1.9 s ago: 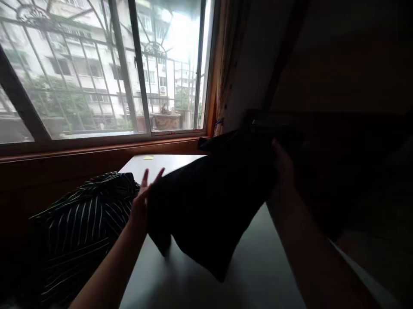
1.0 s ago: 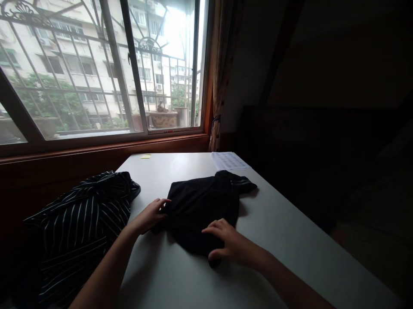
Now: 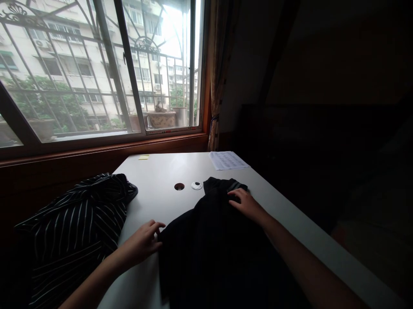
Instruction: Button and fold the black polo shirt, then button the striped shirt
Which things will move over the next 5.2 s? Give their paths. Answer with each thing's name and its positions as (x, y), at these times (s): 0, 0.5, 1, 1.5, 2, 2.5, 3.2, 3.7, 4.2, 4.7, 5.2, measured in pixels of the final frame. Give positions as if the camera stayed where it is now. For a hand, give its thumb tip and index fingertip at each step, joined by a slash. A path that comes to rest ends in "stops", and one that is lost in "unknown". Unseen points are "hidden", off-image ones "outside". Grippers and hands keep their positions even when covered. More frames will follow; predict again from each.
black polo shirt: (219, 253) (215, 251) (212, 249) (217, 252) (217, 252) (217, 253) (220, 253) (225, 254) (216, 247) (217, 237) (207, 234)
left hand: (161, 242)/(168, 228) (163, 222)/(165, 212) (140, 204)/(144, 206) (147, 232)/(145, 234) (182, 226)/(188, 213) (182, 225)/(187, 211) (164, 224)/(170, 223) (176, 277)/(193, 262) (184, 222)/(183, 222) (188, 207)/(187, 191) (175, 181)/(174, 167)
right hand: (232, 201)/(228, 195) (225, 198)/(225, 188) (226, 210)/(225, 199) (235, 205)/(237, 211) (234, 204)/(235, 205) (274, 214)/(278, 218) (244, 194)/(243, 191) (225, 198)/(228, 201) (246, 190)/(246, 197) (244, 178)/(239, 182) (221, 180)/(222, 171)

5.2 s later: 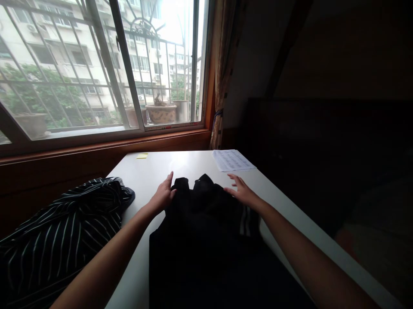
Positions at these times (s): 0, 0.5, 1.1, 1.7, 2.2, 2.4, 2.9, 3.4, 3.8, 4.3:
black polo shirt: (210, 249) (212, 256) (212, 257) (212, 260) (190, 271) (189, 276) (194, 269) (191, 265) (192, 261) (189, 258)
left hand: (175, 189)/(173, 172) (168, 250)/(176, 232) (145, 214)/(153, 204) outside unknown

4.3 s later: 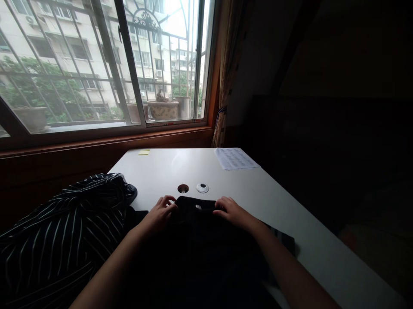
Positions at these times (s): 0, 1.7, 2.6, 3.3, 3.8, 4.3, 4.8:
black polo shirt: (194, 257) (197, 255) (200, 253) (201, 255) (202, 247) (201, 243) (201, 242)
left hand: (170, 213)/(178, 212) (150, 211)/(152, 208) (174, 251)/(180, 229) (175, 254)/(179, 230) (175, 220)/(177, 204) (174, 205)/(175, 193) (171, 199)/(174, 188)
right hand: (214, 212)/(216, 210) (258, 212)/(263, 212) (208, 236)/(206, 215) (235, 231)/(230, 212) (227, 209)/(225, 196) (224, 199)/(221, 188) (224, 197)/(222, 187)

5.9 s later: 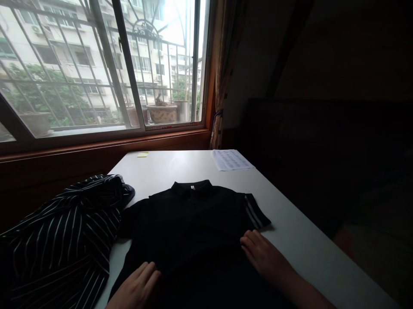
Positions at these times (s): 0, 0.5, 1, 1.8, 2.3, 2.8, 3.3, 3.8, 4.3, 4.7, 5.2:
black polo shirt: (197, 245) (202, 256) (197, 255) (194, 250) stops
left hand: (144, 287)/(161, 279) (170, 292)/(180, 289) (184, 225)/(182, 211) (180, 225)/(184, 213) (186, 240)/(197, 233) (185, 240)/(193, 236) stops
right hand: (246, 247)/(240, 245) (247, 259)/(245, 264) (205, 215)/(203, 204) (202, 228)/(195, 218) (201, 232)/(196, 218) (204, 232)/(192, 226) (199, 230)/(193, 227) (201, 232)/(192, 227) (202, 232)/(198, 229) (204, 232)/(201, 229) (202, 232)/(201, 233)

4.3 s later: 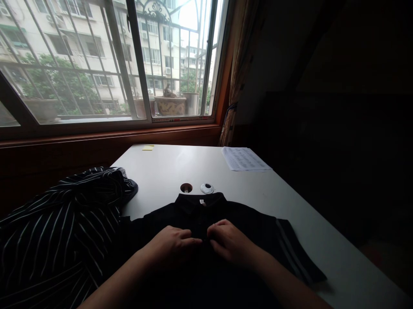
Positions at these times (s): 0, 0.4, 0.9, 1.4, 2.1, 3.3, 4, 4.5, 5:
black polo shirt: (205, 258) (206, 260) (206, 261) (206, 262) (204, 254) (205, 245) (205, 245) (205, 241) (204, 240)

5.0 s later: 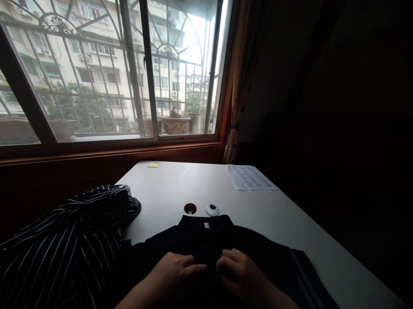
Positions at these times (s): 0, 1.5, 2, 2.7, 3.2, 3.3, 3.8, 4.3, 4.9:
black polo shirt: (210, 273) (212, 291) (212, 292) (210, 293) (211, 294) (211, 295) (211, 294) (210, 294) (210, 291)
left hand: (191, 278)/(207, 268) (205, 272)/(209, 271) (208, 275)/(213, 270) (209, 272)/(204, 275) (213, 272)/(207, 278) (213, 272)/(206, 278) (212, 272)/(205, 279) (211, 273)/(204, 280) (211, 275)/(206, 283)
right hand: (227, 273)/(220, 272) (225, 275)/(221, 275) (224, 274)/(223, 277) (223, 271)/(223, 277) (222, 271)/(221, 274) (222, 271)/(221, 275) (221, 273)/(220, 266) (218, 274)/(217, 274) (218, 276)/(217, 275)

